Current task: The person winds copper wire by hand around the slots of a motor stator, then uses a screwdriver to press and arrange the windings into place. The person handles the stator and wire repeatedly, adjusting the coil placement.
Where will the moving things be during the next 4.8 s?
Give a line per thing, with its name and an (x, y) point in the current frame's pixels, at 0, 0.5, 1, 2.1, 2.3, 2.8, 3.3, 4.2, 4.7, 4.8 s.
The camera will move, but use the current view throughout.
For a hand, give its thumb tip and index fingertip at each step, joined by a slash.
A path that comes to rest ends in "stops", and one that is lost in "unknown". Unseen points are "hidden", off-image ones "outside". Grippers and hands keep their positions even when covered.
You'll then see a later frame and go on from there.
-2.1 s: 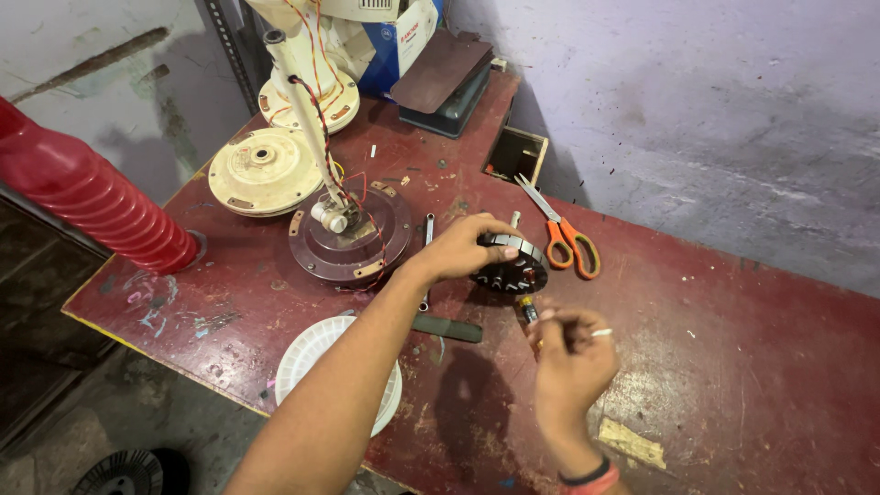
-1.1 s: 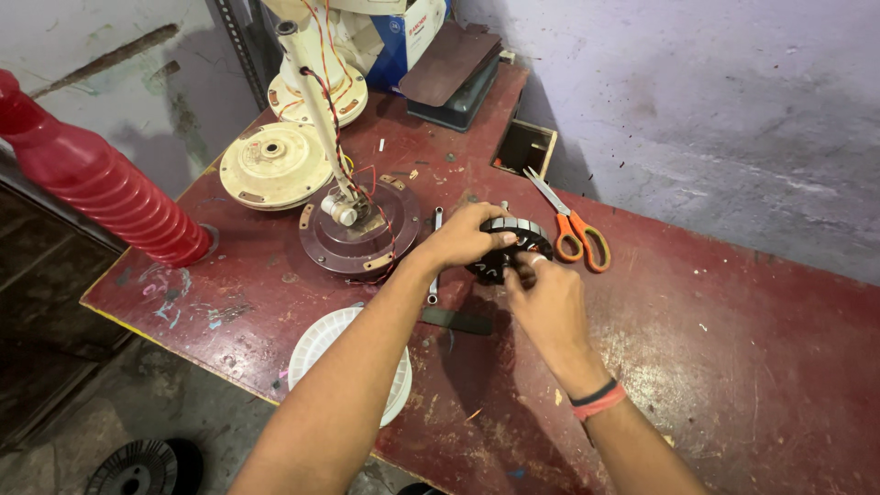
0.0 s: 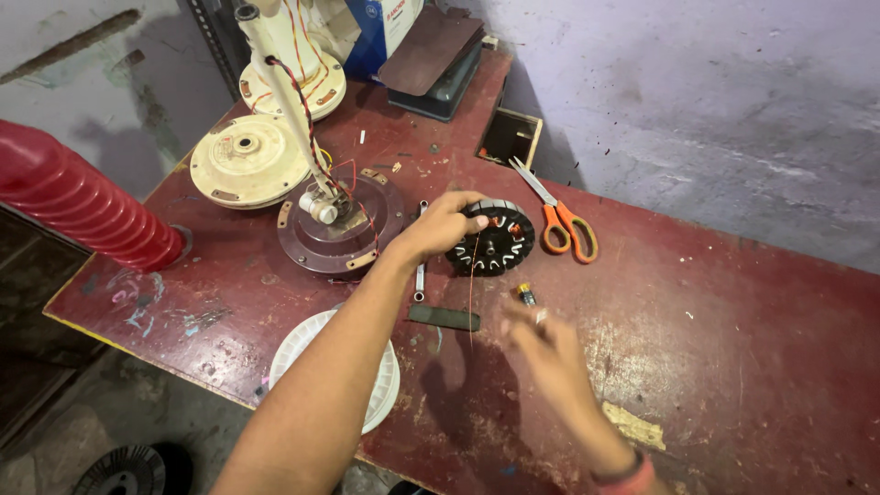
thin copper wire: (472, 292) (500, 243) (500, 333) (481, 330) (482, 315) (488, 279) (483, 318) (503, 301) (515, 290) (511, 305)
left hand: (484, 221)/(491, 210) (497, 225)/(496, 215) (498, 220)/(495, 208) (488, 218)/(490, 205) (488, 219)/(493, 208) (484, 227)/(491, 209) (476, 230)/(494, 208) (486, 244)/(503, 215) stops
right hand: (510, 329)/(502, 316) (498, 244)/(488, 244) (513, 401)/(498, 411) (489, 403)/(476, 408) (491, 374)/(467, 368) (490, 277)/(484, 282) (503, 384)/(488, 380) (513, 237)/(505, 230) (530, 311)/(519, 306) (522, 327)/(511, 320)

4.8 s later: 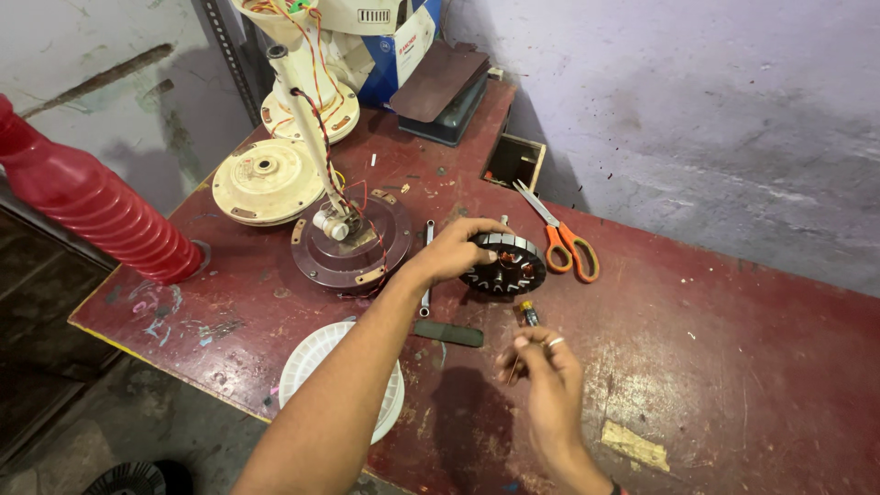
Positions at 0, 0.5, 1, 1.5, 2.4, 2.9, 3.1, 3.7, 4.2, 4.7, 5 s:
black round motor stator: (505, 265) (503, 266) (502, 253) (497, 257) (492, 251) (501, 262) (504, 263) (503, 266) (501, 268) (499, 272) (504, 263)
yellow-handled screwdriver: (531, 318) (531, 318) (531, 318) (538, 334) (550, 361) (595, 225) (594, 216) (552, 194) (565, 226) (535, 212) (643, 194)
thin copper wire: (514, 323) (501, 336) (502, 340) (491, 279) (480, 307) (474, 302) stops
left hand: (490, 261)/(509, 239) (501, 259)/(509, 242) (500, 253)/(506, 240) (490, 241)/(491, 227) (481, 241)/(488, 220) (497, 256)/(505, 231) (505, 260)/(510, 233) (509, 253)/(518, 237) (508, 263)/(519, 245) (510, 265)/(520, 246) (500, 254)/(506, 232)
right hand: (525, 345)/(514, 338) (545, 311)/(515, 311) (506, 259)/(497, 262) (500, 280)/(494, 289) (564, 408)/(568, 382) (567, 271)/(559, 255) (551, 232)/(550, 225) (526, 221)/(537, 217) (529, 242)/(536, 237) (521, 239)/(523, 228) (584, 209)/(586, 207)

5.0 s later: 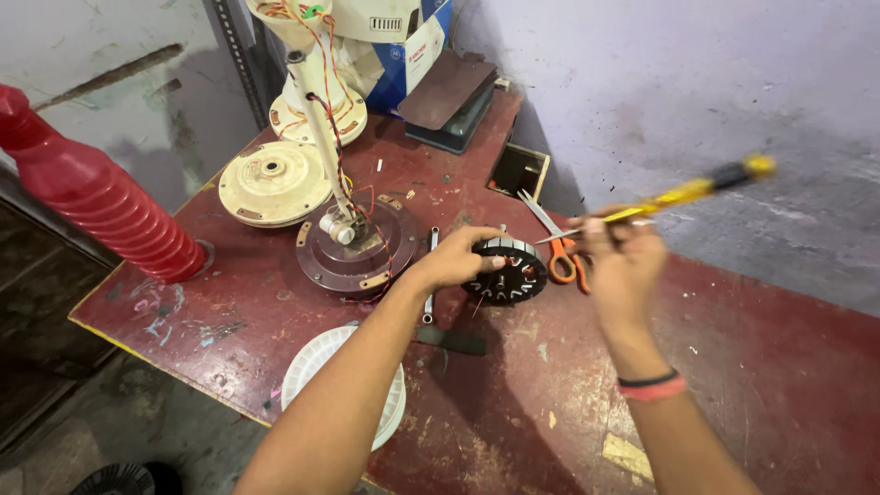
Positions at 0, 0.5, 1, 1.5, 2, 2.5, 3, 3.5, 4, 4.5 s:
black round motor stator: (506, 272) (507, 274) (506, 274) (511, 276) (492, 278) (503, 278) (490, 261) (489, 264) (479, 265) (476, 266)
yellow-handled screwdriver: (649, 208) (602, 333) (579, 339) stops
thin copper wire: (477, 307) (477, 311) (474, 312) (481, 304) (496, 296) (532, 257) (492, 325) (485, 328) (475, 331) (467, 348)
left hand: (503, 263)/(509, 241) (494, 268)/(516, 245) (488, 271)/(515, 245) (508, 243)/(520, 248) (507, 244)/(517, 243) (504, 244)/(516, 245) (476, 217)/(483, 222) (486, 242)/(483, 223) (472, 246)/(474, 227) (469, 255)/(470, 233)
right hand: (589, 221)/(591, 219) (587, 360)/(597, 362) (561, 342)/(575, 343) (482, 299)/(481, 305) (510, 259)/(505, 260) (552, 252)/(545, 238) (501, 368)/(492, 360) (491, 387)/(486, 390) (478, 387)/(471, 383) (488, 392)/(477, 379)

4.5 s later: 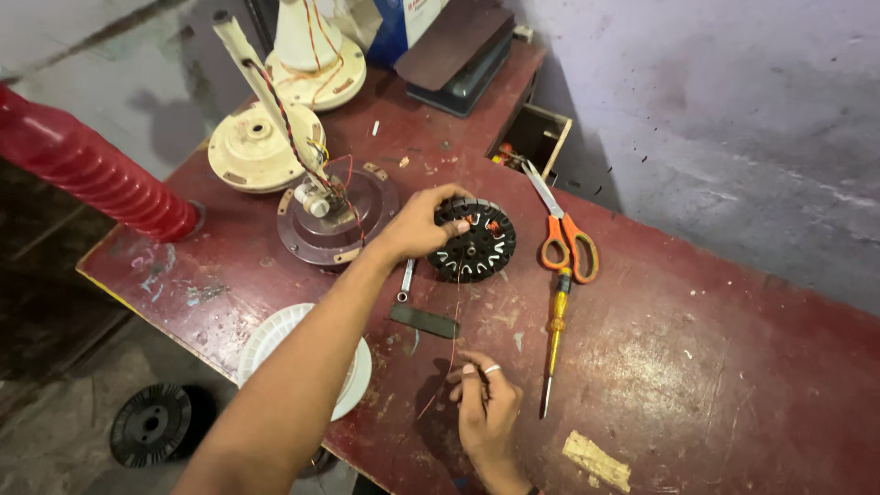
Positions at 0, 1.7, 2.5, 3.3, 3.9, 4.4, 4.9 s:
black round motor stator: (473, 241) (478, 241) (483, 243) (495, 239) (482, 247) (477, 248) (476, 252)
thin copper wire: (455, 323) (471, 308) (465, 300) (471, 311) (444, 313) stops
left hand: (466, 229)/(470, 205) (481, 215)/(481, 197) (423, 137)/(453, 121) unknown
right hand: (470, 369)/(462, 355) (486, 425)/(483, 418) (488, 270)/(534, 240) (498, 266)/(542, 236) (485, 267)/(524, 241) (481, 270)/(518, 245) (482, 273)/(519, 250)

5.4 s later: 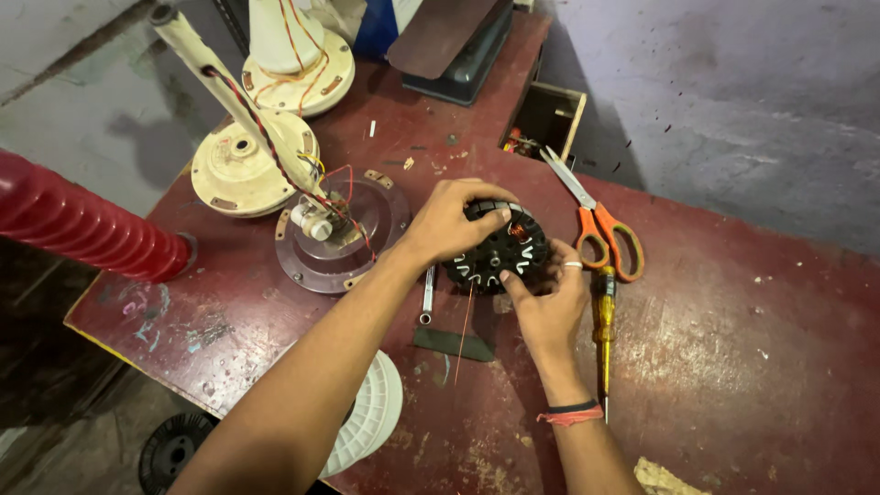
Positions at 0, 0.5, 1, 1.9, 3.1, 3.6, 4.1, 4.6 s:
black round motor stator: (496, 250) (502, 249) (506, 248) (514, 250) (510, 255) (526, 268) stops
yellow-handled screwdriver: (604, 334) (604, 334) (609, 334) (632, 177) (555, 164) (557, 177) (603, 157) (674, 144)
thin copper wire: (465, 327) (472, 327) (461, 314) (488, 337) (481, 339) (470, 335) (474, 332) (465, 331)
left hand: (503, 219)/(510, 199) (501, 241)/(521, 197) (508, 227)/(521, 199) (516, 243)/(528, 200) (513, 249)/(516, 217) (514, 274)/(533, 246) (518, 278)/(531, 253) (515, 262)/(529, 228)
right hand: (503, 271)/(543, 242) (514, 276)/(550, 240) (599, 349)/(614, 336) (610, 177)/(618, 165) (547, 190)/(537, 167) (544, 214)/(521, 183) (592, 183)/(577, 168) (640, 165)/(670, 122)

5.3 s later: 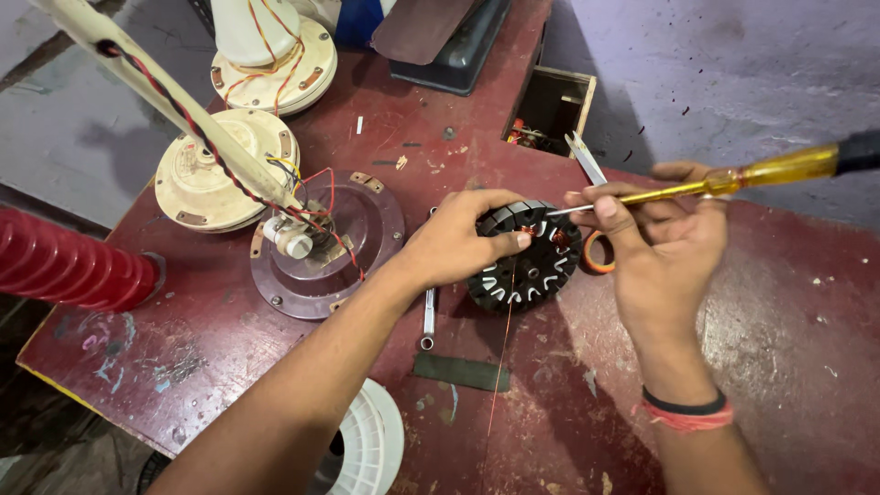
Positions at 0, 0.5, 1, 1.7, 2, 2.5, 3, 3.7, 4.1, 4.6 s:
black round motor stator: (524, 257) (524, 258) (523, 258) (519, 258) (519, 258) (513, 260) (520, 259) (521, 273) (524, 283) (531, 273)
yellow-handled screwdriver: (720, 182) (701, 197) (701, 197) (679, 218) (672, 200) (603, 273) (722, 257) (664, 186) (631, 176) (729, 179)
thin copper wire: (503, 351) (501, 353) (501, 353) (500, 350) (489, 350) (482, 345) (457, 341) (461, 322) (472, 306) (454, 356)
left hand: (525, 242)/(529, 211) (531, 243)/(526, 217) (531, 241)/(526, 216) (529, 241)/(524, 216) (525, 246)/(528, 215) (522, 245)/(527, 210) (511, 241)/(525, 214) (497, 256)/(529, 236) (503, 258)/(538, 244) (512, 258)/(534, 240)
right hand: (611, 191)/(653, 169) (595, 202)/(627, 194) (595, 199)/(626, 191) (580, 207)/(609, 205) (575, 209)/(594, 200) (540, 234)/(552, 233) (606, 211)/(619, 212) (587, 200)/(586, 200) (569, 207)/(572, 206) (660, 180)/(656, 192)

